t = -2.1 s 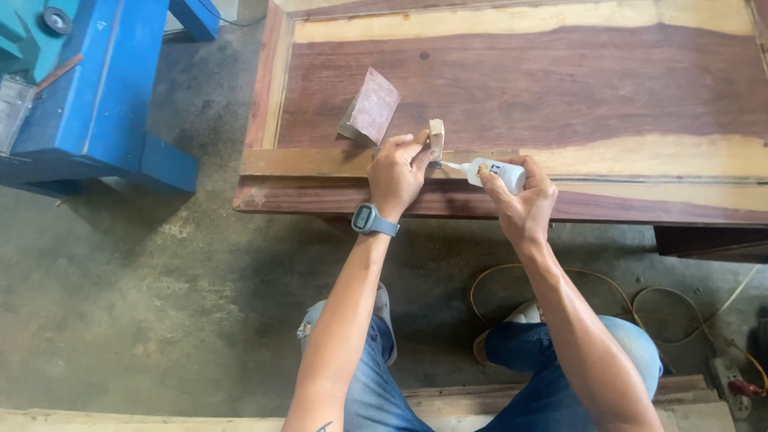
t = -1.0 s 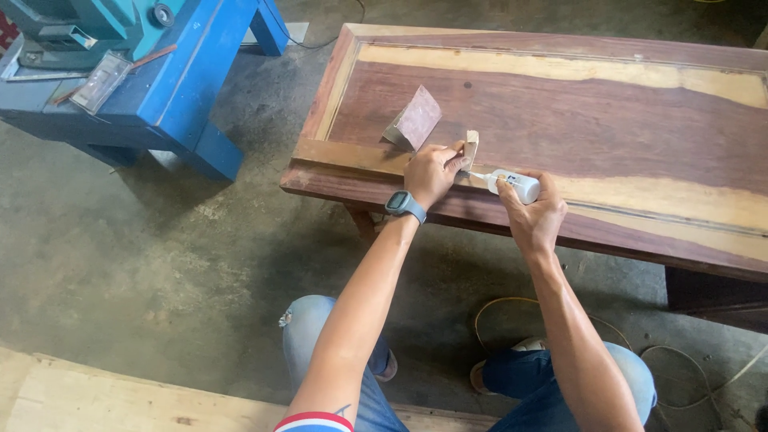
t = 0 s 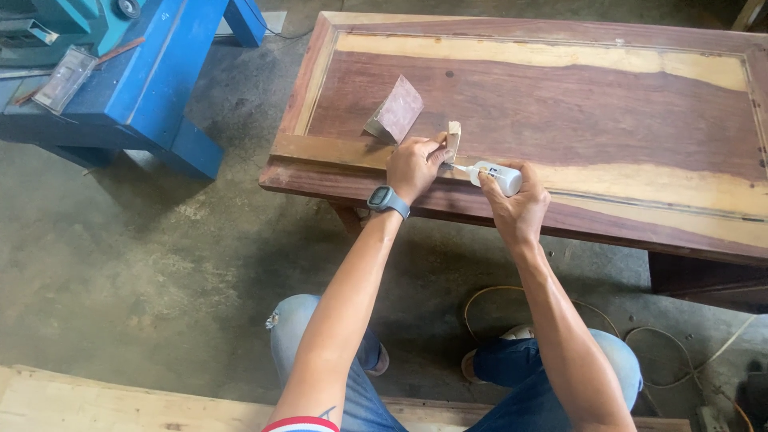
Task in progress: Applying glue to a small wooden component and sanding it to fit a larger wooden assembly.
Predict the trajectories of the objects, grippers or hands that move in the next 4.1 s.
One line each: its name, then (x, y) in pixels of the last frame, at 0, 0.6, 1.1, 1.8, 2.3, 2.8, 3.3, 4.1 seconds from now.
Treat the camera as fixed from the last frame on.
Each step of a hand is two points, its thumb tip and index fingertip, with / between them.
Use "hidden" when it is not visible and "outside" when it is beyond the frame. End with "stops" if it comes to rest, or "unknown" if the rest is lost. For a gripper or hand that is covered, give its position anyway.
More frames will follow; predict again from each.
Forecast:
white plastic glue bottle: (494, 176) (525, 169) (553, 154) stops
dark gray sandpaper strip: hidden hidden (411, 132) (420, 129) (423, 130) (422, 125) (424, 127) (427, 120)
right hand: (483, 176)/(499, 166) (516, 162)/(524, 164) (540, 169)/(565, 152) (538, 176)/(566, 158) (468, 148)/(459, 135) (448, 136)/(450, 137) (448, 135)/(452, 141) (560, 141)/(569, 122)

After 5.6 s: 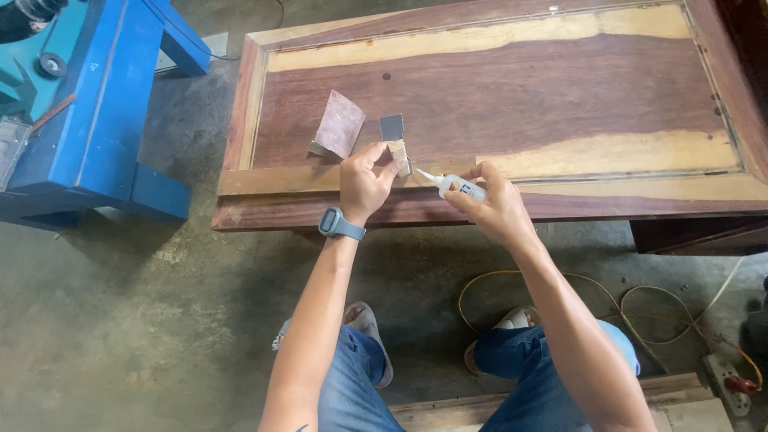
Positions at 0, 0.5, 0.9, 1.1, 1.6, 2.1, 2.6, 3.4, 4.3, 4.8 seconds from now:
white plastic glue bottle: (460, 188) (456, 188) (457, 185) (455, 184) (457, 182) (455, 183) (454, 185) (451, 185) (520, 141) (513, 147)
right hand: (450, 198)/(462, 181) (445, 194)/(454, 179) (441, 191)/(454, 177) (441, 191)/(453, 177) (440, 191)/(450, 168) (438, 193)/(444, 167) (443, 194)/(445, 169) (441, 195)/(442, 170) (499, 157)/(522, 130) (406, 165)/(404, 133)

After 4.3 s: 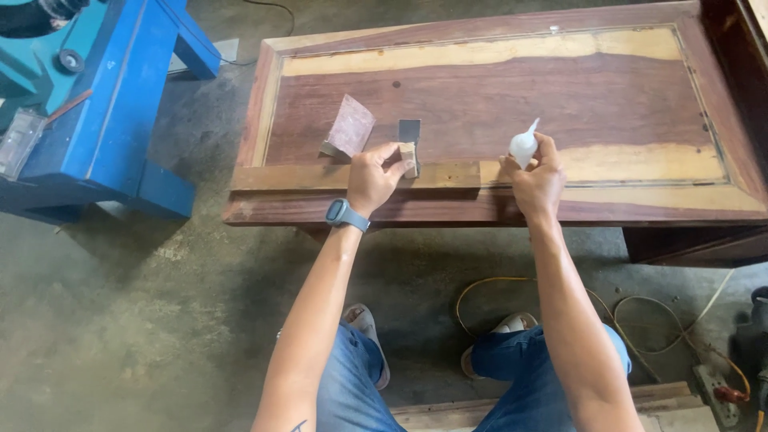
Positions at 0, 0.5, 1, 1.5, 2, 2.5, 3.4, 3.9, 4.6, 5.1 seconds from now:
white plastic glue bottle: (523, 146) (517, 151) (517, 151) (517, 151) (517, 151) (527, 149) (471, 191) (468, 191) (463, 187) (463, 187)
dark gray sandpaper strip: (409, 132) (402, 133) (401, 134) (403, 134) (383, 134) (380, 133) (380, 142) (379, 142) (373, 142) (372, 142)
left hand: (415, 160)/(410, 147) (414, 160)/(412, 153) (418, 161)/(417, 152) (416, 164)/(411, 150) (418, 160)/(410, 155) (419, 162)/(409, 150) (421, 161)/(412, 149) (420, 162)/(411, 163) (405, 152)/(396, 152) (404, 149)/(394, 143)
right hand: (503, 162)/(525, 136) (416, 164)/(417, 134) (413, 154)/(414, 153) (406, 157)/(413, 149) (517, 155)/(543, 143) (502, 161)/(534, 146) (467, 201)/(473, 183) (465, 196)/(470, 181) (460, 194)/(465, 181) (459, 190)/(465, 179)

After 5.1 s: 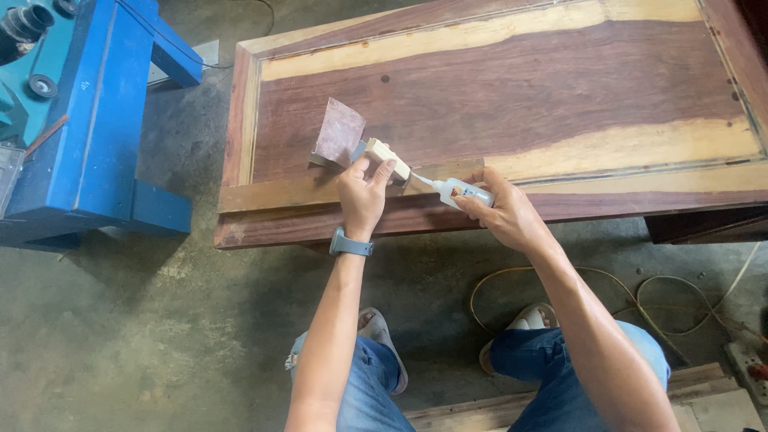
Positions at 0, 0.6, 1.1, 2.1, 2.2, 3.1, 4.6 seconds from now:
right hand: (459, 197)/(464, 183) (459, 184)/(464, 178) (456, 181)/(462, 179) (457, 184)/(461, 180) (455, 184)/(460, 181) (455, 186)/(460, 181) (459, 180)/(463, 179)

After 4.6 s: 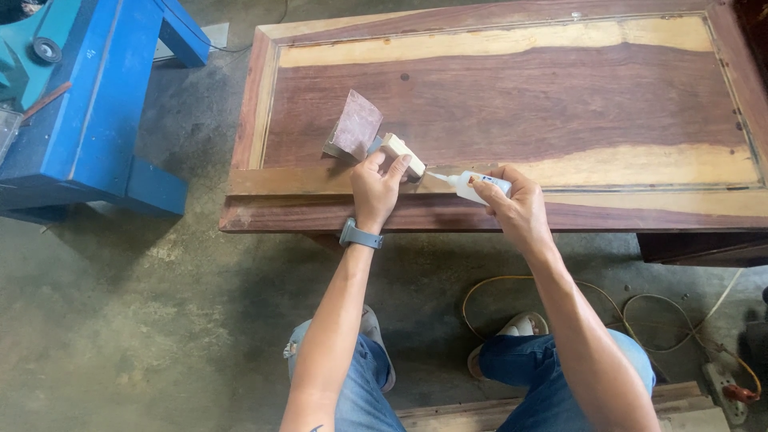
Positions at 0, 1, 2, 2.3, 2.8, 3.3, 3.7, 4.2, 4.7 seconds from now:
white plastic glue bottle: (481, 187) (486, 181) (570, 159) (562, 161) stops
small pale wooden block: (403, 155) (402, 155) (419, 156) (419, 155) (419, 158) (421, 170) (417, 168) stops
dark gray sandpaper strip: (374, 145) (374, 144) (386, 145) (386, 147) (384, 149) (390, 156) (390, 160) (398, 154) (398, 154)
left hand: (408, 155)/(398, 150) (411, 152)/(395, 145) (430, 167)/(420, 147) (430, 167)/(421, 146) (430, 167)/(421, 171) (403, 152)/(398, 148) (382, 158)/(371, 144) (403, 156)/(404, 158) (397, 157)/(400, 156)
right hand: (475, 183)/(479, 182) (484, 176)/(484, 176) (544, 172)/(577, 152) (538, 177)/(574, 154) (417, 149)/(422, 148) (419, 153)/(423, 150) (411, 147)/(424, 145) (412, 145)/(422, 152) (405, 147)/(424, 154)

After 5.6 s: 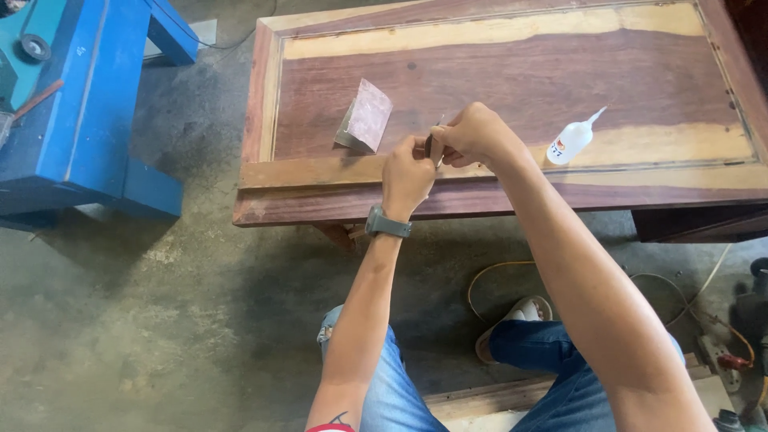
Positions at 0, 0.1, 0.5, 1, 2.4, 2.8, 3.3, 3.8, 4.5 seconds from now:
small pale wooden block: (437, 149) (436, 149) (439, 150) (438, 144) (419, 159) (423, 165) (424, 142) stops
left hand: (428, 157)/(437, 149) (434, 169)/(446, 156) (451, 157)/(449, 149) (454, 160)/(446, 149) (442, 162)/(430, 158) (449, 167)/(434, 163) (417, 154)/(424, 151) (418, 151)/(425, 148) (430, 153)/(428, 148)
right hand: (434, 131)/(446, 140) (435, 132)/(443, 139) (439, 133)/(444, 140) (433, 130)/(439, 140) (454, 156)/(447, 153) (455, 164)/(454, 167) (478, 142)/(475, 122) (415, 141)/(423, 130) (417, 141)/(424, 130)

